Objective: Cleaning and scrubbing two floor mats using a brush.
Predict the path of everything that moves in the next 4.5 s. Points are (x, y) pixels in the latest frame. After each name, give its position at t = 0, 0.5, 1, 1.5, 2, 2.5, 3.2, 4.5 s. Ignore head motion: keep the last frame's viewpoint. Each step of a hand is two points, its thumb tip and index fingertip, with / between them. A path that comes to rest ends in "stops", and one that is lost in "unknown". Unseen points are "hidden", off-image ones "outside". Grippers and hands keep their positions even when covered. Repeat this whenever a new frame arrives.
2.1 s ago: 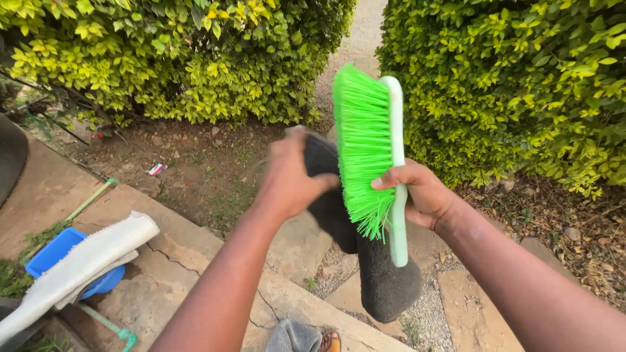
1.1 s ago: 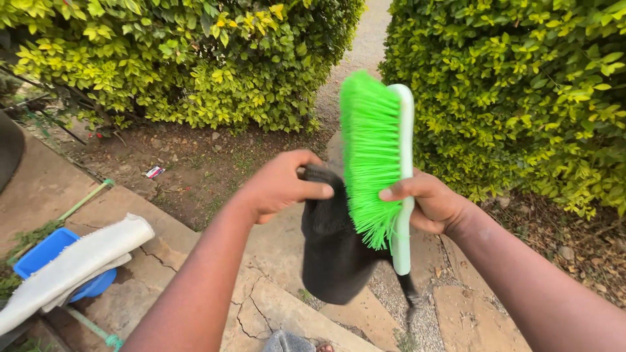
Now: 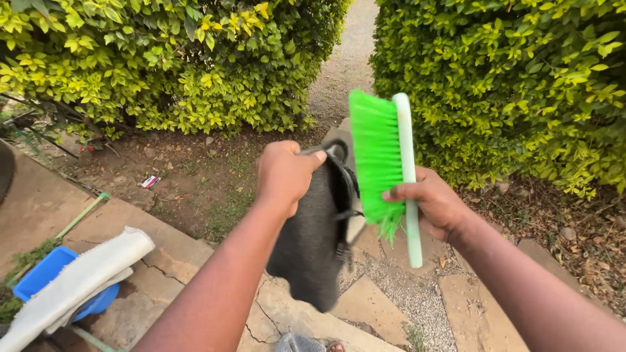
green-bristled hand brush: (389, 171) (375, 188) (443, 129) (358, 189) (351, 189) (371, 176) (400, 142) (325, 148)
dark grey floor mat: (313, 227) (289, 250) (287, 254) (308, 233) (312, 243) (303, 265) (334, 222) (338, 209)
left hand: (323, 156)/(304, 167) (291, 166)/(286, 163) (257, 193)/(268, 193) (297, 206)/(317, 187) (321, 197)/(338, 183) (295, 197)/(318, 188) (312, 227)/(294, 152) (313, 169)/(327, 162)
right hand: (387, 196)/(376, 178) (375, 192)/(338, 182) (424, 141)/(428, 139) (356, 213)/(344, 191) (360, 228)/(331, 193) (373, 216)/(346, 191) (400, 197)/(360, 169) (339, 180)/(343, 128)

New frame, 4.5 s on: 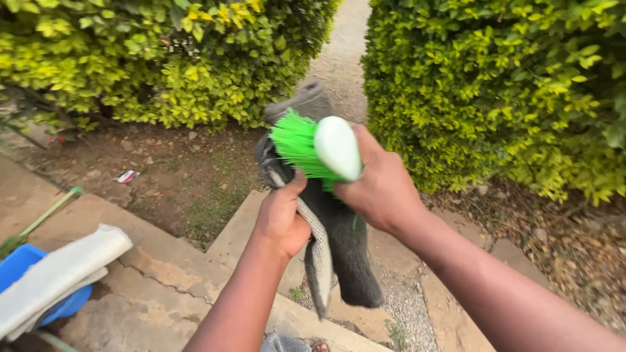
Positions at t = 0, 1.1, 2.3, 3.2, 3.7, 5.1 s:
green-bristled hand brush: (318, 149) (364, 129) (431, 178) (389, 168) (413, 166) (531, 172)
dark grey floor mat: (331, 210) (355, 183) (360, 167) (376, 132) (393, 123) (379, 133)
left hand: (304, 170)/(319, 163) (340, 153)/(358, 143) (340, 155)/(360, 147) (378, 180)/(389, 174) (408, 176)/(420, 169) (414, 166)/(414, 151)
right hand: (331, 181)/(336, 128) (375, 166)/(392, 130) (440, 195)/(457, 171) (406, 185)/(414, 164) (428, 188)/(437, 158) (523, 198)/(554, 173)

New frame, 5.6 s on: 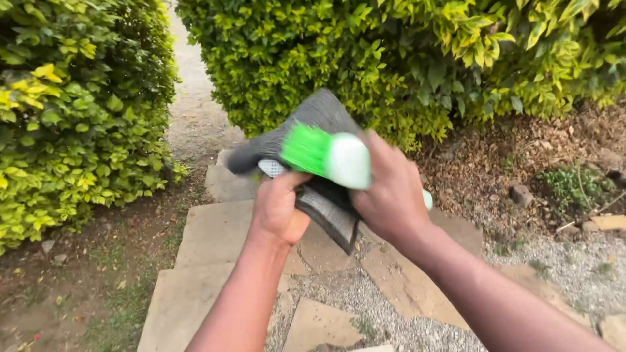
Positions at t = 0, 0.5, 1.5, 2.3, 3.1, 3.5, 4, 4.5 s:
green-bristled hand brush: (333, 158) (332, 133) (386, 161) (309, 188) (373, 161) (419, 173) (315, 128) (350, 198)
dark grey floor mat: (303, 171) (297, 165) (285, 169) (290, 143) (299, 185) (264, 160) (283, 170) (312, 235)
left hand: (313, 170)/(317, 154) (308, 167)/(306, 154) (296, 196)/(288, 168) (273, 172)/(276, 164) (305, 203)/(300, 184) (265, 184)/(260, 176) (301, 175)/(301, 160) (325, 180)/(340, 182)
right hand: (361, 178)/(367, 145) (343, 167)/(357, 132) (390, 175)/(396, 154) (317, 206)/(323, 169) (374, 178)/(391, 161) (424, 208)/(445, 183) (319, 158)/(342, 125) (338, 185)/(363, 159)

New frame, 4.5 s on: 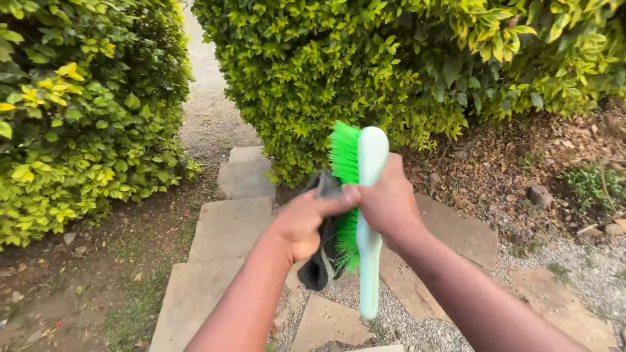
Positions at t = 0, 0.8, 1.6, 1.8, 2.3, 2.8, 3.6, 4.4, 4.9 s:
green-bristled hand brush: (360, 200) (381, 192) (313, 197) (386, 183) (343, 194) (405, 184) (323, 208) (349, 176) (377, 178)
dark grey floor mat: (323, 235) (331, 204) (318, 167) (317, 193) (330, 223) (313, 184) (337, 172) (331, 221) (326, 220)
left hand: (337, 182)/(351, 184) (308, 259)/(348, 185) (268, 166)/(287, 160) (276, 166)/(297, 155) (292, 182)/(311, 175) (275, 146)/(294, 143) (304, 151)/(328, 158) (338, 189)/(339, 172) (314, 182)/(319, 169)
right hand: (349, 188)/(373, 163) (368, 177)/(374, 156) (339, 204)/(326, 170) (392, 195)/(390, 168) (369, 208)/(363, 177) (410, 202)/(416, 179) (342, 219)/(339, 187) (348, 194)/(362, 154) (365, 195)/(381, 161)

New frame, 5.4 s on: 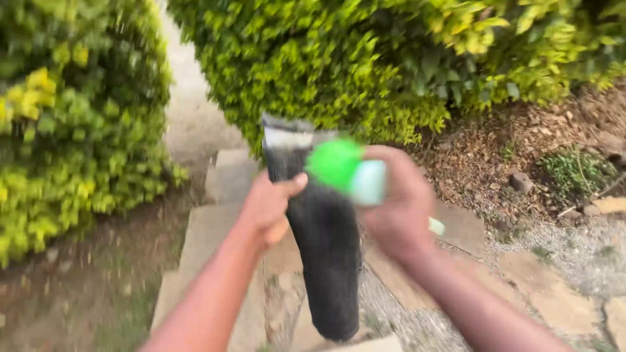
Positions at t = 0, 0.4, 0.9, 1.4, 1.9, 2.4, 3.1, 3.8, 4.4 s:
green-bristled hand brush: (352, 174) (409, 170) (408, 158) (403, 178) (398, 169) (418, 203) (385, 166) (360, 182) (348, 212)
dark grey floor mat: (321, 225) (325, 199) (316, 205) (316, 212) (314, 211) (321, 217) (295, 203) (296, 184) (303, 236)
left hand: (306, 173)/(309, 161) (295, 166)/(305, 153) (289, 175)/(295, 163) (292, 183)/(299, 161) (294, 185)/(299, 160) (304, 194)/(311, 175) (273, 161)/(281, 151) (279, 159)/(282, 145) (328, 202)/(335, 188)
right hand: (343, 186)/(358, 155) (416, 181)/(417, 149) (405, 172)/(401, 142) (413, 191)/(403, 163) (408, 184)/(401, 151) (403, 215)/(406, 180) (391, 184)/(392, 150) (357, 209)/(351, 163) (355, 237)/(336, 193)

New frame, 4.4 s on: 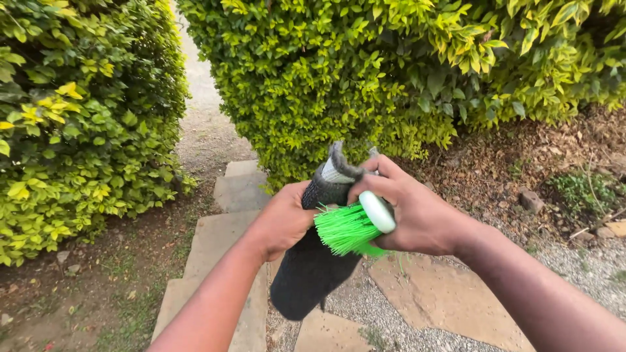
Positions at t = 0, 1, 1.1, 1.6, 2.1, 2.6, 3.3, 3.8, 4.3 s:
green-bristled hand brush: (360, 223) (341, 168) (351, 178) (319, 195) (292, 216) (337, 200) (353, 192) (328, 220) (361, 183)
dark grey floor mat: (315, 244) (342, 220) (336, 218) (322, 228) (304, 165) (307, 171) (313, 217) (299, 180) (322, 220)
left hand: (340, 213)/(347, 200) (322, 184)/(332, 173) (318, 185)/(330, 175) (304, 192)/(311, 183) (285, 189)/(305, 184) (276, 188)/(297, 182) (291, 187)/(308, 184) (280, 188)/(306, 193) (300, 192)/(315, 183)
right hand: (366, 248)/(348, 204) (345, 198)/(349, 134) (351, 204)/(361, 156) (346, 212)/(337, 175) (317, 222)/(300, 196) (353, 217)/(347, 188) (363, 211)/(367, 183) (361, 226)/(351, 201) (357, 207)/(382, 162)

